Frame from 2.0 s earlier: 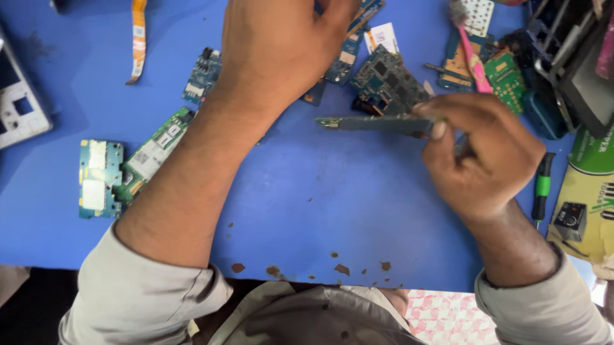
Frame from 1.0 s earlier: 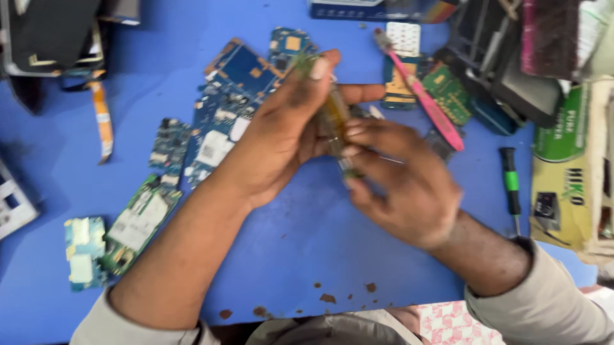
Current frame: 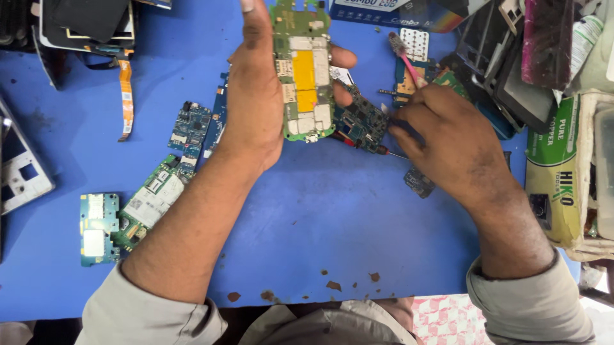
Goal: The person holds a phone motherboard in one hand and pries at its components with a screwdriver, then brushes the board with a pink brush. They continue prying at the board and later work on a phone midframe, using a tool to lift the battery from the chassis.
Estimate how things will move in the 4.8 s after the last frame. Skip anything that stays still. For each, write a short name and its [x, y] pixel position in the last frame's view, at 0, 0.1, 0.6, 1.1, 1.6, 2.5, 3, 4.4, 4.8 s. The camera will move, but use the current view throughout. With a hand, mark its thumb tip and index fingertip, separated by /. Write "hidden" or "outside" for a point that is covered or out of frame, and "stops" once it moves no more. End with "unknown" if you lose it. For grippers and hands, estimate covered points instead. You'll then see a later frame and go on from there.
green phone motherboard with yellow tape: [304, 73] [307, 73] [308, 74] [313, 78] [330, 101] [327, 96] [332, 100] [367, 134] [368, 138]
thin metal prying blade: [387, 110] [387, 110] [387, 110] [390, 118] [400, 119] [400, 123] [409, 96] [385, 132] [384, 137]
left hand: outside/[329, 26] outside/[331, 28] outside/[330, 31] [264, 3]/[336, 37] [324, 25]/[354, 69] [308, 15]/[352, 66] [319, 19]/[363, 74] [356, 89]/[372, 147] [361, 95]/[357, 149]
right hand: [394, 136]/[402, 117] [397, 136]/[402, 117] [401, 132]/[406, 121] [404, 131]/[410, 120] [415, 134]/[422, 126] [409, 132]/[420, 124] [414, 115]/[419, 91] [407, 129]/[400, 133] [415, 123]/[405, 132]

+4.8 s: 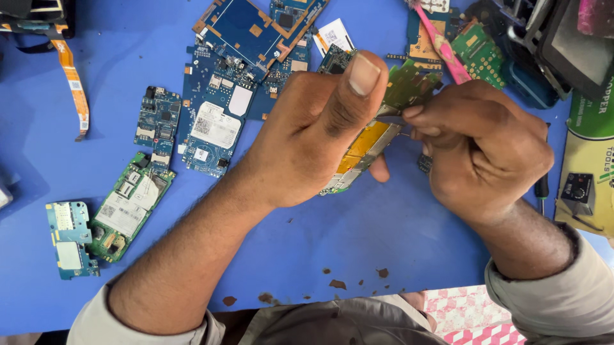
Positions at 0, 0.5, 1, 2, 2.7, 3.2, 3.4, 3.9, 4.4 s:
green phone motherboard with yellow tape: [374, 129] [374, 130] [369, 117] [351, 93] [346, 90] [324, 77] stops
thin metal prying blade: [395, 119] [391, 123] [382, 126] [368, 126] [367, 131] [363, 147] [364, 142] [359, 143] [357, 145]
left hand: [361, 75]/[361, 138] [374, 78]/[377, 140] [355, 64]/[406, 104] [312, 29]/[391, 49] [310, 8]/[377, 41] [269, 21]/[347, 36] [268, 26]/[344, 40] [276, 36]/[347, 40] [273, 21]/[343, 45]
right hand: [437, 98]/[424, 110] [434, 103]/[420, 113] [425, 116]/[411, 123] [389, 126]/[391, 122] [409, 119]/[397, 126] [398, 133]/[381, 136] [404, 129]/[385, 132] [409, 133]/[382, 132] [404, 129]/[381, 132]

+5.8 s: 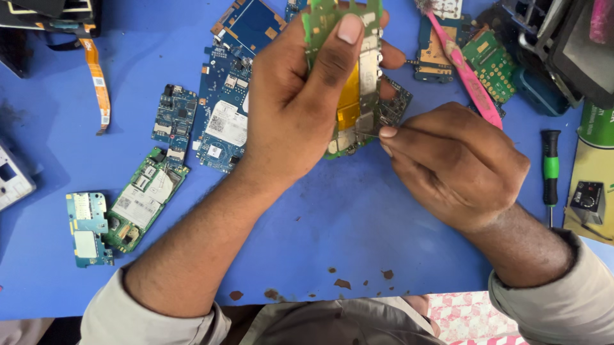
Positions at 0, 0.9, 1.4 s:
green phone motherboard with yellow tape: [349, 80] [360, 88] [362, 92]
thin metal prying blade: [372, 134] [385, 121] [381, 123]
left hand: [346, 28]/[374, 36] [360, 35]/[389, 45] [361, 51]/[382, 74]
right hand: [382, 131]/[393, 128] [399, 114]/[410, 112] [395, 120]/[410, 116]

